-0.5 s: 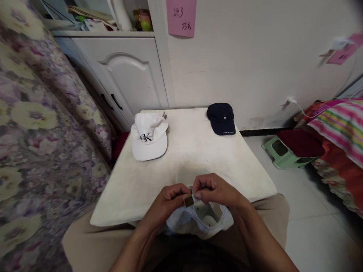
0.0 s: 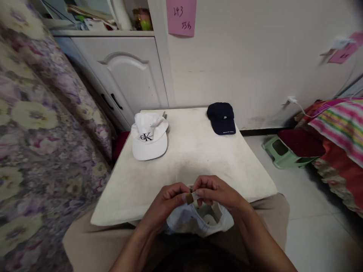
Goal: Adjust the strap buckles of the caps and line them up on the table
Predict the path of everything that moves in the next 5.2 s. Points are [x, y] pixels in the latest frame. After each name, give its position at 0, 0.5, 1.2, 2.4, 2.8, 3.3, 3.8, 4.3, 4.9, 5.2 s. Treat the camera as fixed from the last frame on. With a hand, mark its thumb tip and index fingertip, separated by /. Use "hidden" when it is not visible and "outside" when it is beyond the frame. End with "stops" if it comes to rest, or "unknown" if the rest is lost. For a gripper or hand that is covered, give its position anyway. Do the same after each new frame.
left hand: [191, 195]/[190, 199] [193, 199]/[191, 204] [193, 201]/[189, 205] [192, 202]/[190, 208] [194, 204]/[190, 212] [196, 204]/[188, 212] [197, 206]/[188, 215] [193, 201]/[186, 214] [187, 192]/[189, 212] [188, 194]/[187, 213]
right hand: [196, 194]/[195, 196] [196, 201]/[198, 202] [195, 202]/[196, 204] [201, 202]/[203, 205] [200, 202]/[201, 205] [199, 204]/[201, 208] [199, 206]/[202, 208] [200, 207]/[205, 206] stops

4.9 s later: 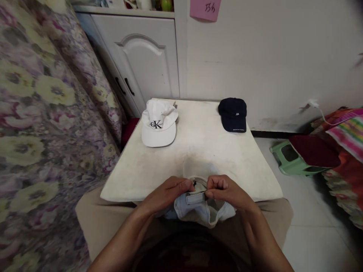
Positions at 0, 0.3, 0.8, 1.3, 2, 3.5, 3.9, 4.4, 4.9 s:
light blue baseball cap: [200, 206] [200, 206] [209, 209] [207, 209] [203, 206] [199, 206] [202, 206] [200, 206] [194, 208]
left hand: [194, 181]/[193, 200] [195, 183]/[192, 201] [203, 206]/[198, 202] [201, 199]/[198, 200] [202, 192]/[197, 199] [195, 182]/[192, 197] [188, 199]/[196, 195] [199, 198]/[197, 203] [201, 193]/[200, 198]
right hand: [205, 195]/[212, 196] [204, 195]/[212, 196] [203, 196]/[211, 196] [202, 194]/[210, 195] [204, 190]/[207, 196] [202, 192]/[204, 197] [207, 191]/[209, 197] [202, 188]/[205, 192] [197, 196]/[193, 190]

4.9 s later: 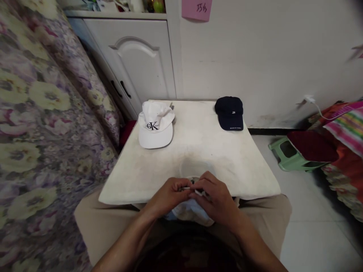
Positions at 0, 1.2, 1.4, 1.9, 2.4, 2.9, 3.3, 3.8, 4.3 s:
light blue baseball cap: [191, 209] [194, 206] [196, 206] [197, 205] [197, 205] [196, 208] [195, 207] [197, 211] [198, 207]
left hand: [197, 193]/[196, 197] [194, 191]/[191, 197] [194, 192]/[191, 200] [196, 195]/[193, 202] [196, 195]/[193, 203] [198, 194]/[191, 201] [199, 193]/[189, 204] [200, 205]/[193, 206] [200, 199]/[196, 203]
right hand: [192, 196]/[189, 190] [200, 193]/[198, 195] [201, 192]/[203, 200] [200, 194]/[205, 200] [199, 194]/[204, 202] [196, 197]/[203, 199] [196, 201]/[202, 200] [196, 202]/[199, 200] [201, 189]/[205, 199]

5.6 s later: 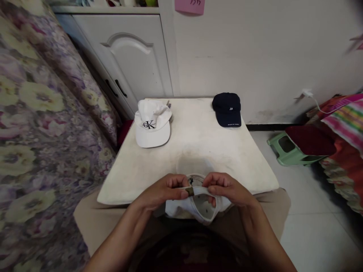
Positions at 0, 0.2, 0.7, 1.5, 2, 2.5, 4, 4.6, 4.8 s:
light blue baseball cap: [197, 202] [197, 202] [201, 206] [202, 211] [202, 209] [201, 214] [206, 211] stops
left hand: [190, 196]/[187, 195] [189, 194]/[184, 190] [202, 200]/[197, 194] [195, 190]/[199, 189] [195, 199]/[197, 189] [198, 207]/[201, 193] [200, 196]/[203, 184] stops
right hand: [209, 191]/[204, 189] [212, 196]/[205, 190] [214, 184]/[211, 178] [202, 198]/[205, 195] [203, 198]/[201, 191] [202, 202]/[207, 202] [208, 190]/[214, 197] stops

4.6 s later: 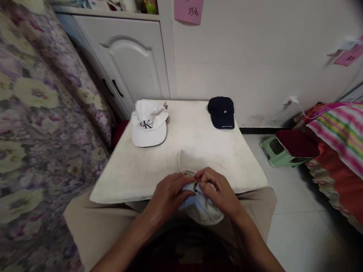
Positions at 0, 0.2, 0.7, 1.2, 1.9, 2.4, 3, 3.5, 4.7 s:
left hand: [192, 191]/[196, 182] [193, 191]/[197, 182] [193, 192]/[198, 184] [195, 192]/[198, 185] [197, 196]/[196, 187] [196, 192]/[192, 196] [194, 192]/[189, 198] [201, 196]/[185, 202] [179, 186]/[176, 188]
right hand: [201, 184]/[206, 192] [201, 185]/[207, 191] [198, 188]/[206, 193] [200, 186]/[202, 189] [201, 192]/[200, 194] [198, 196]/[201, 197] [201, 195]/[202, 196] [198, 199]/[201, 198] [230, 170]/[218, 165]

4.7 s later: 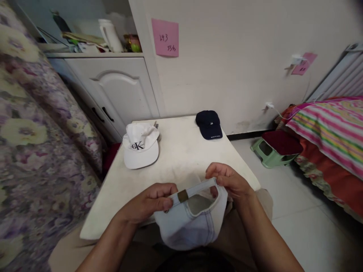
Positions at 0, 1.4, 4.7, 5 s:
light blue baseball cap: [192, 216] [181, 215] [185, 171] [186, 171]
left hand: [172, 204]/[171, 206] [152, 182]/[161, 180] [169, 157]/[172, 156] [168, 153]/[175, 148]
right hand: [216, 180]/[207, 177] [193, 176]/[183, 178] [198, 150]/[194, 150] [199, 150]/[194, 150]

